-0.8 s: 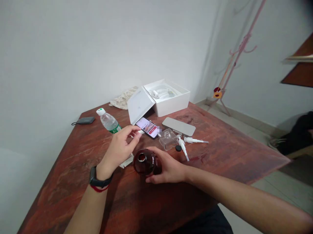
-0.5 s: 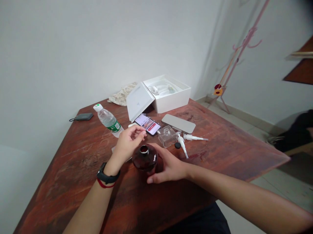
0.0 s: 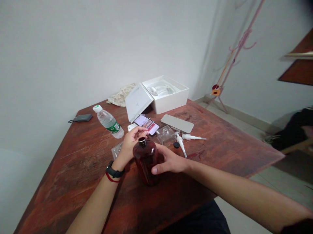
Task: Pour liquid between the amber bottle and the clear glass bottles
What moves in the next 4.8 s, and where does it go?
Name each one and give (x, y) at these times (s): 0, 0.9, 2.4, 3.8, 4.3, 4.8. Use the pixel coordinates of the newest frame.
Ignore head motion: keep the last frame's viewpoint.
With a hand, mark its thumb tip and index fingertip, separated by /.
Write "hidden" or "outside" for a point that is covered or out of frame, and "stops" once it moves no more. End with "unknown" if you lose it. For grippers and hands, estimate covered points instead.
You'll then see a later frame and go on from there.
amber bottle: (147, 161) (144, 186) (143, 189) (152, 188) (153, 176) (151, 166)
square clear glass bottle: (166, 135) (166, 135) (163, 138) (139, 160) (133, 165) (134, 169)
left hand: (148, 132)/(147, 132) (167, 150)/(165, 133) (166, 161)/(169, 146) (147, 178)/(156, 176) (135, 189)/(143, 173) (136, 180)/(129, 180)
right hand: (152, 177)/(138, 152) (161, 219)/(132, 183) (160, 229)/(133, 180) (180, 222)/(137, 173) (172, 204)/(144, 166) unknown

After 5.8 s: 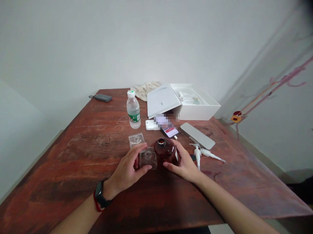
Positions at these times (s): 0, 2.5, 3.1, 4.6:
square clear glass bottle: (148, 159) (147, 153) (145, 164) (145, 164)
chopstick in green-printed plastic wrapper: hidden (152, 66) (152, 175) (144, 206)
left hand: (148, 166)/(148, 148) (133, 149)/(138, 154) (106, 216)/(141, 177) outside
right hand: (163, 164)/(165, 141) (147, 65)/(149, 65) outside/(172, 220) outside

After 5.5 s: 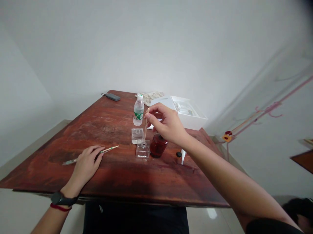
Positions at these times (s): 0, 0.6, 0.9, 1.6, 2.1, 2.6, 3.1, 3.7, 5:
amber bottle: (158, 146) (158, 146) (158, 146) (161, 145) (165, 149) (156, 147) (158, 144) (158, 144) (161, 143)
bare wooden chopstick: (146, 127) (139, 141) (139, 141) (139, 138) (140, 137) (139, 138) (143, 139) (144, 139) (146, 139)
left hand: (102, 153)/(104, 149) (103, 154)/(104, 151) (134, 151)/(133, 141) (140, 137)/(144, 139) (140, 137)/(144, 136) (139, 153)/(143, 140) (142, 160)/(145, 132) stops
right hand: (145, 116)/(147, 117) (164, 126)/(163, 118) (166, 154)/(170, 137) (156, 154)/(162, 137) (165, 161)/(163, 139) (159, 160)/(153, 139) (163, 157)/(153, 137) (166, 155)/(153, 137) (170, 153)/(156, 138)

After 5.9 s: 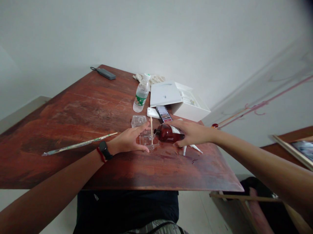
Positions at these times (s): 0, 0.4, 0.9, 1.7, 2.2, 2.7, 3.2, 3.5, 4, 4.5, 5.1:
right hand: (176, 146)/(162, 128) (176, 145)/(161, 128) (176, 145)/(160, 127) (177, 144)/(161, 127) (176, 143)/(160, 127) (177, 141)/(160, 128) (177, 140)/(161, 127) stops

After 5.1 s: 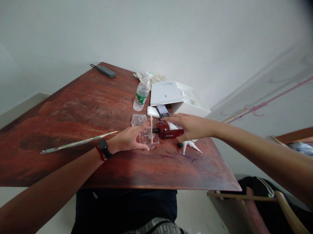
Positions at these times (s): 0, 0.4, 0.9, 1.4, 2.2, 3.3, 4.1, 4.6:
left hand: (148, 151)/(152, 120) (149, 151)/(152, 118) (148, 151)/(151, 118) (147, 150)/(151, 119) (155, 123)/(158, 118) (161, 119)/(164, 122) (162, 119)/(164, 122) (161, 118)/(163, 125)

